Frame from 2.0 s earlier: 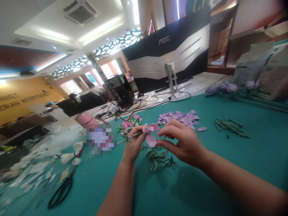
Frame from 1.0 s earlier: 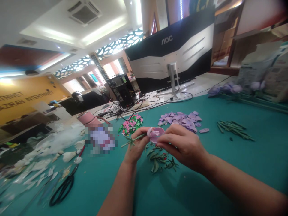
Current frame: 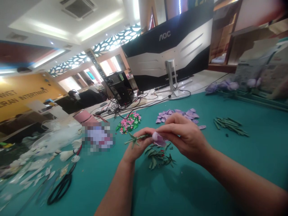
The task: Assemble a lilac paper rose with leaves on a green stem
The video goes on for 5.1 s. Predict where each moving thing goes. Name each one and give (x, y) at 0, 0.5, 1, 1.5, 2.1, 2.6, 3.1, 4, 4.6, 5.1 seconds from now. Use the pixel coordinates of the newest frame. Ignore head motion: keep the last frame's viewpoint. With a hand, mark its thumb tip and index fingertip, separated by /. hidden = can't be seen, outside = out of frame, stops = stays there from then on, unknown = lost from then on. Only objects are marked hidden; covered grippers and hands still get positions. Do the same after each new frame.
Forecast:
lilac paper rose on green stem: (151, 136) (150, 136) (146, 132) (146, 132) (147, 133) (137, 128) (136, 125) (136, 126) (138, 124) (139, 126)
left hand: (155, 138)/(156, 136) (155, 138)/(156, 134) (150, 136)/(150, 131) (150, 134)/(150, 130) (152, 135)/(151, 131) (133, 123)/(135, 124) (135, 128)/(139, 122) (138, 126)/(141, 129) (138, 125)/(139, 125) (141, 126)/(141, 124)
right hand: (163, 132)/(156, 131) (163, 131)/(157, 131) (160, 136)/(156, 129) (161, 135)/(157, 129) (159, 139)/(157, 140) (164, 132)/(162, 128) (163, 136)/(161, 135) (169, 125)/(167, 124) (185, 116)/(182, 116) (186, 116)/(184, 116)

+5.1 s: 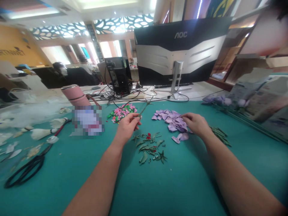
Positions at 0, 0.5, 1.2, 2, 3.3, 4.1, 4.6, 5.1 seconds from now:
lilac paper rose on green stem: (137, 118) (135, 116) (138, 121) (138, 122) (134, 132) (132, 133) stops
left hand: (139, 117)/(139, 116) (138, 116)/(139, 116) (141, 122)/(142, 120) (141, 123)/(142, 120) (135, 126)/(131, 125) (82, 117)/(80, 118) (81, 119)/(80, 118) (109, 114)/(110, 114)
right hand: (183, 118)/(180, 118) (197, 117)/(193, 116) (164, 135)/(160, 135) (160, 139)/(158, 141) (159, 139)/(159, 137) (160, 138)/(159, 137) (160, 138)/(160, 137) (158, 134)/(157, 135)

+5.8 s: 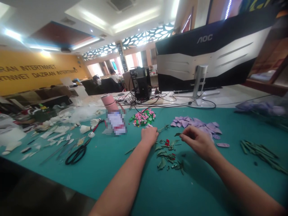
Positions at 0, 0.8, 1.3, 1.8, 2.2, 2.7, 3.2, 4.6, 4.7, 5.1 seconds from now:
lilac paper rose on green stem: (155, 133) (163, 127) (167, 125) (170, 128) (172, 127) (173, 128) (165, 124) (162, 125) (164, 125) (165, 126)
small green leaf: (178, 134) (178, 133) (181, 130) (182, 133) (183, 132) (184, 132) (175, 140) (181, 132) stops
left hand: (157, 133)/(156, 133) (167, 128)/(168, 128) (171, 128)/(173, 127) (172, 129)/(175, 128) (174, 130)/(176, 128) (176, 130)/(177, 129) (167, 126)/(169, 124) (168, 128)/(169, 126) (170, 129)/(171, 127) (170, 130)/(172, 128)
right hand: (181, 135)/(184, 137) (181, 133)/(181, 134) (182, 133)/(184, 135) (183, 133)/(185, 135) (184, 132)/(188, 134) (185, 132)/(188, 134) (178, 138)/(173, 136) (180, 139)/(179, 137) (180, 138)/(181, 139) (180, 137)/(184, 143)

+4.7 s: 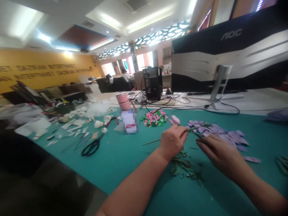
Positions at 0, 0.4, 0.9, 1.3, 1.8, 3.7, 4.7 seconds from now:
lilac paper rose on green stem: (180, 129) (181, 130) (179, 123) (185, 126) (194, 131) (199, 137) (194, 134)
small green leaf: (199, 137) (198, 138) (197, 139) (204, 136) (207, 137) (208, 142) (208, 140)
left hand: (187, 134)/(188, 132) (187, 135)/(188, 133) (183, 126)/(181, 121) (186, 122)/(189, 127) (194, 128)/(196, 138) (200, 136)/(199, 148) (198, 138)/(197, 140)
right hand: (198, 145)/(198, 146) (199, 144)/(203, 151) (202, 140)/(196, 135) (211, 138)/(205, 137) (215, 140)/(207, 138) (214, 144)/(211, 141) (208, 148)/(209, 138)

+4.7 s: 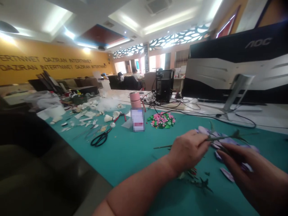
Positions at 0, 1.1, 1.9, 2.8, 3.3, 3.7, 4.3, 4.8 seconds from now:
lilac paper rose on green stem: (205, 139) (192, 137) (201, 141) (199, 136) (168, 132) (152, 132) stops
small green leaf: (220, 148) (203, 145) (218, 145) (212, 143) (212, 147) (208, 148) (206, 151) (205, 150)
left hand: (210, 144)/(207, 146) (192, 140)/(194, 135) (201, 144)/(204, 137) (196, 140)/(194, 133) (169, 137)/(173, 131) (154, 136)/(157, 131) (153, 140)/(157, 137) (154, 137)/(152, 134)
right hand: (220, 156)/(221, 146) (209, 151)/(203, 143) (223, 154)/(213, 136) (218, 151)/(208, 135) (217, 154)/(208, 142) (214, 155)/(205, 145) (211, 155)/(202, 148) (212, 155)/(202, 148)

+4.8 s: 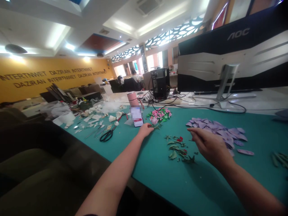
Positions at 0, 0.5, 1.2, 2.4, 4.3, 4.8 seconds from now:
left hand: (154, 129)/(152, 127) (155, 127)/(154, 126) (154, 131)/(154, 127) (148, 123)/(147, 122) unknown
right hand: (193, 134)/(187, 131) (191, 135)/(187, 133) (191, 135)/(186, 132) (204, 126)/(199, 124) (201, 138)/(196, 136) (204, 138)/(199, 135)

